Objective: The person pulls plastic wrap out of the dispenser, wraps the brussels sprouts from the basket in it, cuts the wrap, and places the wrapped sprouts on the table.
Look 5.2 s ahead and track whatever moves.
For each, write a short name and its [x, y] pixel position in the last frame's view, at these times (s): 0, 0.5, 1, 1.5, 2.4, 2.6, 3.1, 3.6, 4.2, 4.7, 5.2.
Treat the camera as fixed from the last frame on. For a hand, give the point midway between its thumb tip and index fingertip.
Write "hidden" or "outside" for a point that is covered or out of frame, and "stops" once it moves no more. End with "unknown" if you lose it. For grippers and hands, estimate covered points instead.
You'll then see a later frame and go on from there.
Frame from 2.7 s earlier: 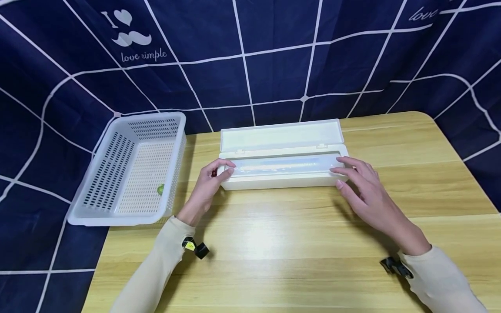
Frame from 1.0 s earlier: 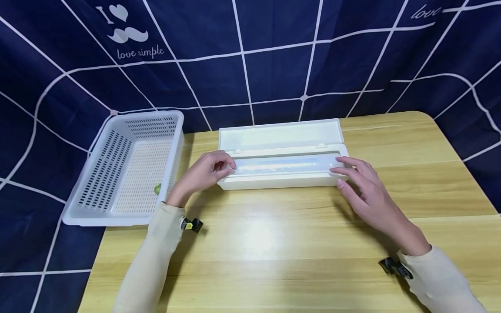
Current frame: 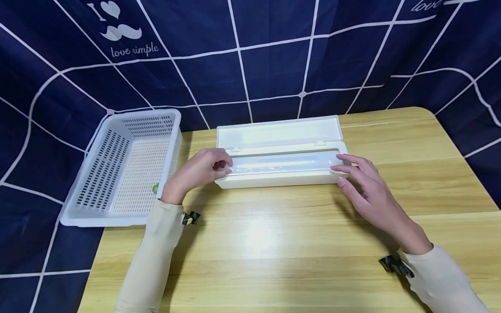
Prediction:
left hand: [236, 170] [233, 170] [241, 171] [243, 171] [241, 158] [241, 157] [240, 153] [245, 157] [232, 154] stops
right hand: [344, 174] [344, 174] [344, 175] [343, 175] [338, 169] [337, 165] [339, 162] [341, 154] [342, 150] [342, 151] [344, 157]

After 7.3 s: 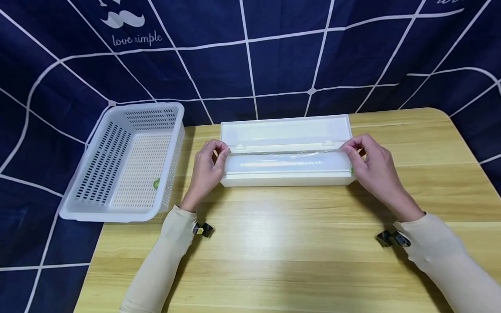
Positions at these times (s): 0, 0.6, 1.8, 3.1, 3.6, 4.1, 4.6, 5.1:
right hand: [356, 148] [357, 144] [365, 140] [357, 141] [354, 142] [358, 148] [365, 142] [369, 139]

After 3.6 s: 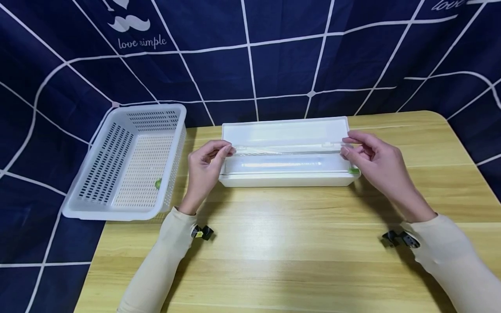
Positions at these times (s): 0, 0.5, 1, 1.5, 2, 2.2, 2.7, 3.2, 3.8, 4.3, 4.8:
left hand: [237, 146] [236, 146] [235, 146] [234, 145] [232, 144] [232, 144] [230, 145] [228, 145] [226, 144] stops
right hand: [353, 143] [356, 149] [363, 143] [367, 140] [370, 138] [371, 138] [373, 137] [377, 136] [382, 136] [384, 136] [390, 134]

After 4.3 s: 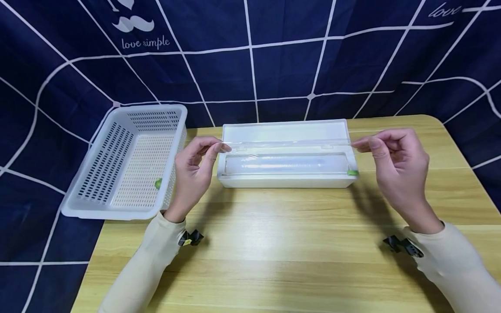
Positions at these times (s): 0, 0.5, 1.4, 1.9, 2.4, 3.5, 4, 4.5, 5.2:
clear plastic wrap: [290, 156] [290, 156] [292, 157] [292, 159] [291, 163] [290, 180] [289, 192] [290, 203] [287, 208]
left hand: [227, 146] [224, 145] [221, 147] [220, 152] [217, 156] [213, 191] [213, 207] [216, 216] [223, 229]
right hand: [383, 137] [388, 135] [395, 139] [402, 141] [407, 145] [409, 187] [403, 212] [384, 228] [363, 237]

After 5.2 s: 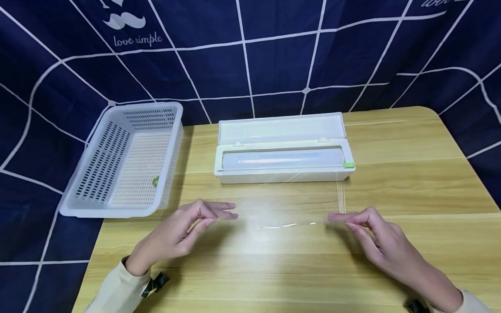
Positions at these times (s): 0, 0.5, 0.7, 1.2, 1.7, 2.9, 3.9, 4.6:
clear plastic wrap: [283, 201] [284, 207] stops
left hand: [220, 224] [228, 244] [234, 243] [230, 242] [233, 241] [228, 250] [194, 193] [155, 165]
right hand: [359, 228] [358, 237] [353, 238] [347, 240] [351, 249] [362, 249] [357, 175] [354, 168]

